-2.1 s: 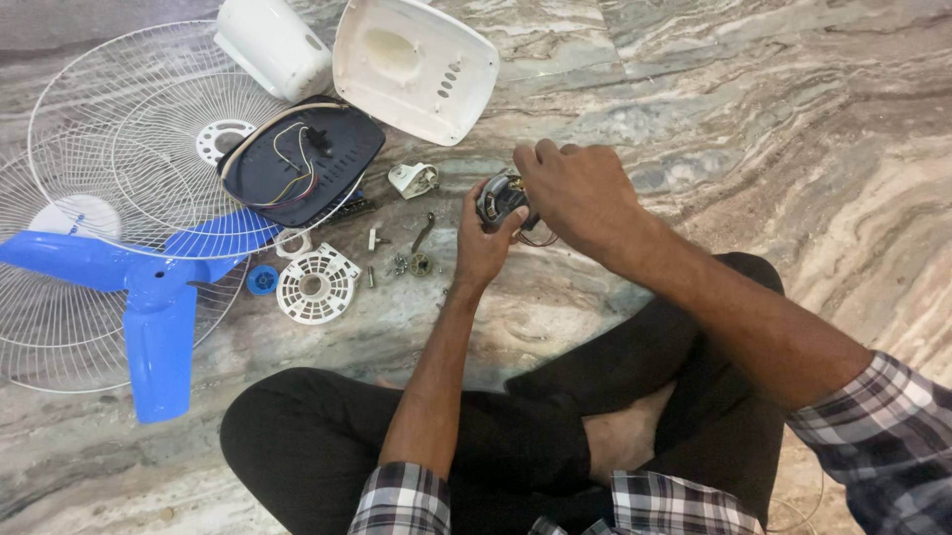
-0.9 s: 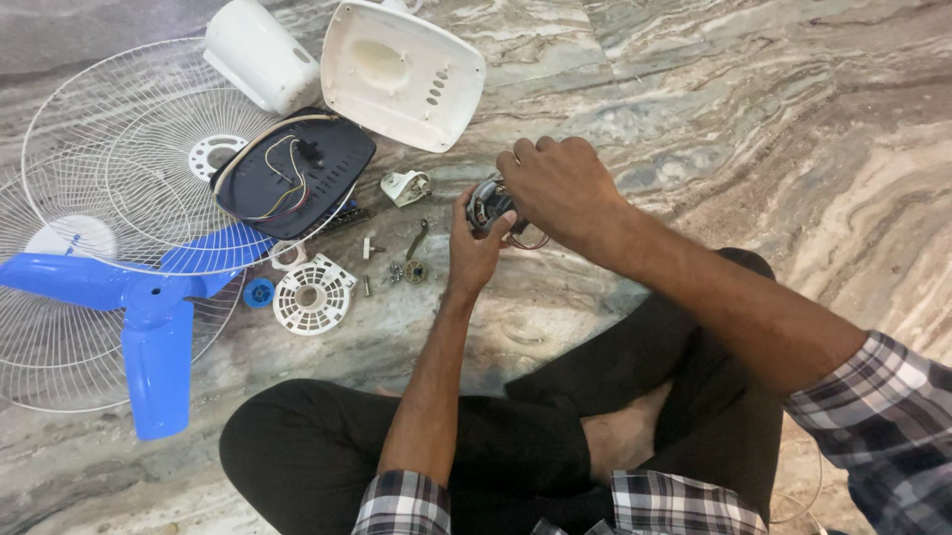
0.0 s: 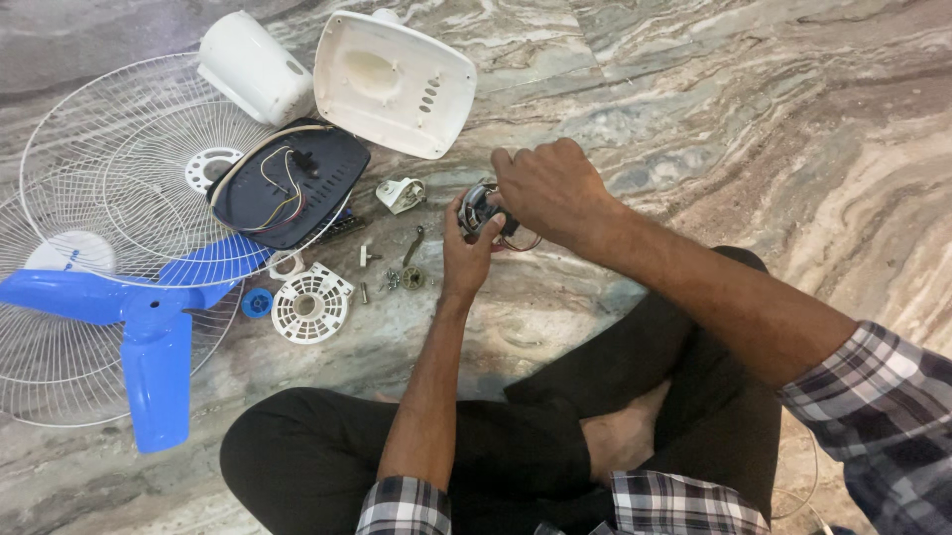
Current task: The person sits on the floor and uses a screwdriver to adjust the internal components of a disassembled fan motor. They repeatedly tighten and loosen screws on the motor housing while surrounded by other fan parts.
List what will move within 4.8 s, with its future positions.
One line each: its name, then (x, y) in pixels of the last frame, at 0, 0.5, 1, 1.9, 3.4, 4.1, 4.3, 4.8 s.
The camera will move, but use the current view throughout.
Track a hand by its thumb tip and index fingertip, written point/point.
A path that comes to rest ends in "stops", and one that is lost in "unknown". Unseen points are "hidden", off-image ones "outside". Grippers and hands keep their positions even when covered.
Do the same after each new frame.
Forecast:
yellow-handled screwdriver: hidden hidden hidden (508, 188) (529, 195) (521, 197) stops
right hand: (501, 211)/(528, 182) (513, 199)/(527, 191) (516, 205)/(547, 190) (515, 196)/(530, 173) (528, 210)/(537, 186) (530, 207)/(530, 187) (531, 205)/(521, 186) (515, 210)/(547, 186)

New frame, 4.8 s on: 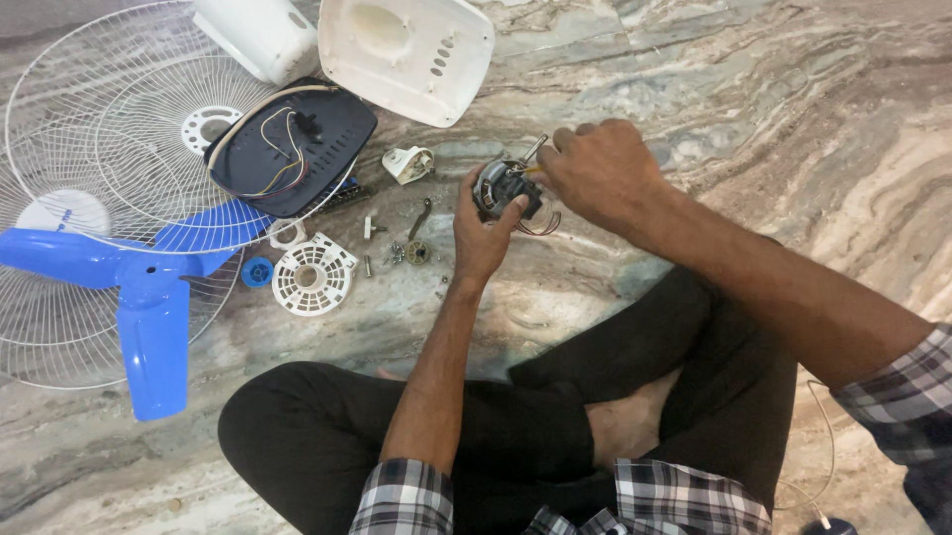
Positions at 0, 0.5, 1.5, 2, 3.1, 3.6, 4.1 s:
yellow-handled screwdriver: (534, 169) hidden hidden (556, 205) (552, 221) (551, 218) (541, 217)
left hand: (523, 200)/(489, 164) (532, 204)/(491, 165) (539, 213)/(495, 167) (540, 231)/(496, 171) (530, 244)/(497, 177) (528, 239)/(497, 171) (461, 219)/(410, 161)
right hand: (532, 188)/(568, 163) (544, 183)/(558, 162) (546, 194)/(561, 177) (551, 218)/(578, 205) (553, 224)/(561, 238) (553, 219)/(558, 236) (544, 227)/(548, 229)

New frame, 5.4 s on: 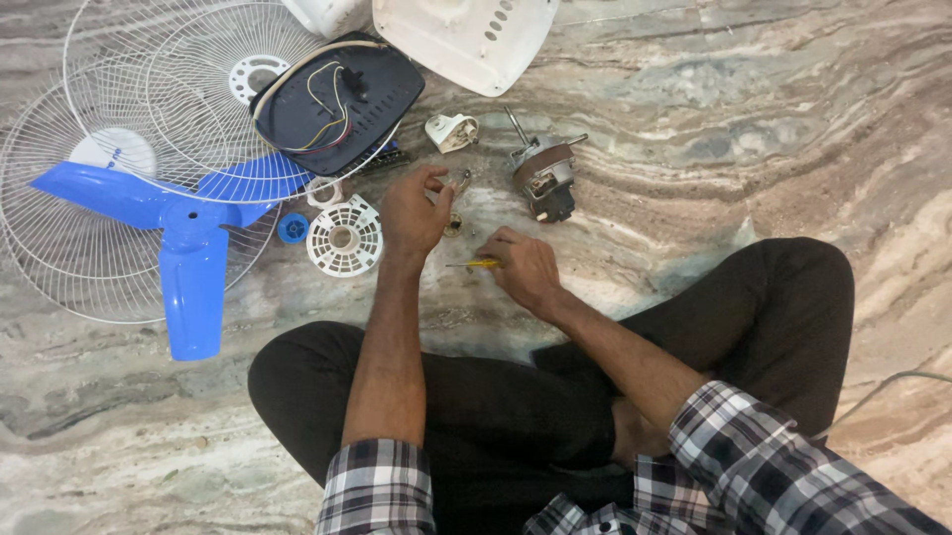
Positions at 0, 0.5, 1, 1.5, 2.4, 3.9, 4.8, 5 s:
yellow-handled screwdriver: (480, 263) (539, 256) (604, 198) (602, 205) (602, 159) (568, 155) (597, 134) (592, 172)
left hand: (454, 188)/(444, 170) (478, 187)/(470, 166) (571, 212)/(549, 181) (572, 217)/(532, 171) (584, 212)/(531, 138) (586, 210)/(529, 142) (578, 198)/(520, 135) (570, 187)/(505, 127)
right hand: (490, 265)/(481, 255) (537, 251)/(530, 239) (587, 195)/(595, 190) (584, 205)/(592, 201) (582, 173)/(583, 168) (572, 171)/(579, 164) (604, 150)/(593, 128) (596, 187)/(598, 161)

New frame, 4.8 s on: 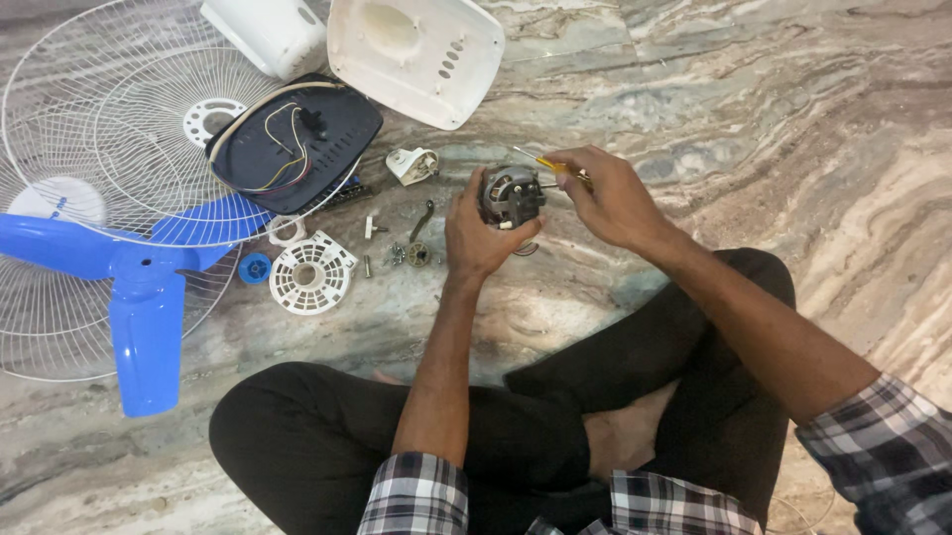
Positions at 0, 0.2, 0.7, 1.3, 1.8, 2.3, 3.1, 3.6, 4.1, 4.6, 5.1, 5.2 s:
yellow-handled screwdriver: (552, 165) (550, 199) (544, 208) (543, 209) (539, 211) (541, 208) (543, 206) (539, 211) stops
right hand: (559, 179)/(548, 159) (556, 213)/(555, 189) (547, 220)/(553, 204) (541, 220)/(546, 206) (540, 218)/(552, 219) (551, 220)/(558, 199) (541, 216)/(557, 200) (536, 219)/(567, 220) (547, 227)/(561, 216) (537, 233)/(561, 215) (541, 224)/(562, 231) (540, 224)/(560, 215)

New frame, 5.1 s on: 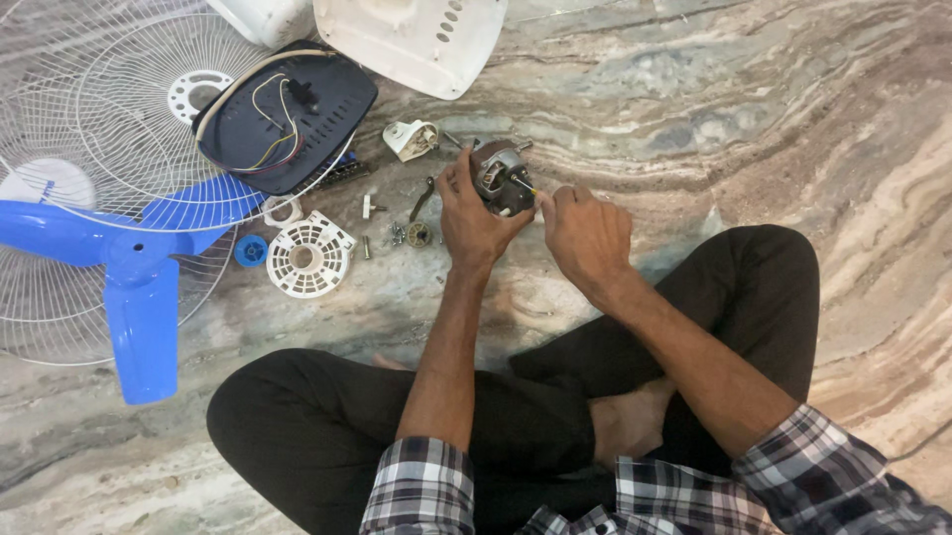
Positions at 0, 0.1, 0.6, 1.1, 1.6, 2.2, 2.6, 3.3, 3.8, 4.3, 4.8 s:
right hand: (540, 202)/(562, 209) (538, 202)/(560, 192) (538, 193)/(559, 195) (535, 195)/(561, 199) (538, 204)/(557, 193) (541, 205)/(557, 192) (544, 196)/(559, 199) (543, 197)/(558, 207) (541, 207)/(560, 206) (548, 204)/(560, 187) (554, 199)/(555, 209)

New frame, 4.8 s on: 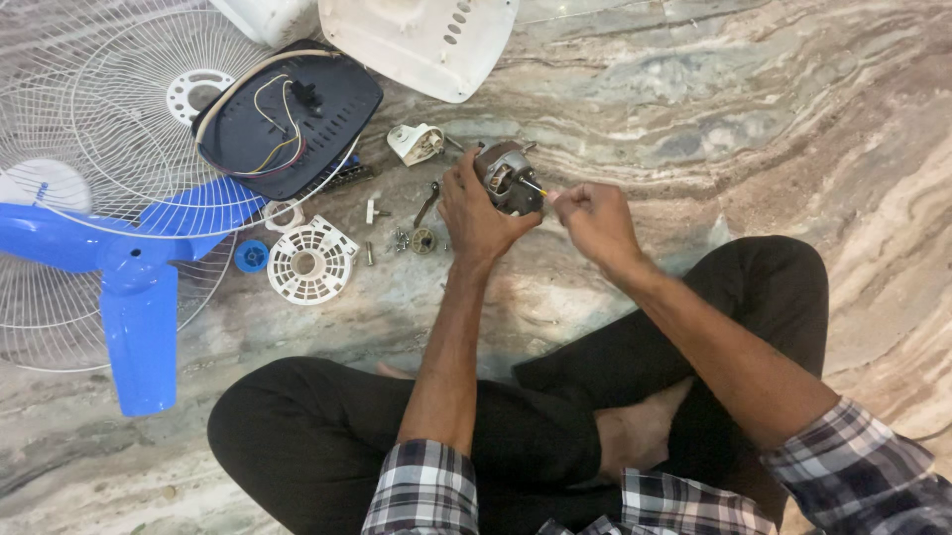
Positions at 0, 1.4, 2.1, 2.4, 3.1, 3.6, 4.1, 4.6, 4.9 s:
right hand: (557, 203)/(557, 213) (543, 208)/(566, 204) (549, 210)/(566, 203) (553, 194)/(559, 204) (554, 211)/(571, 201) (551, 211)/(567, 193) (548, 206)/(567, 202) stops

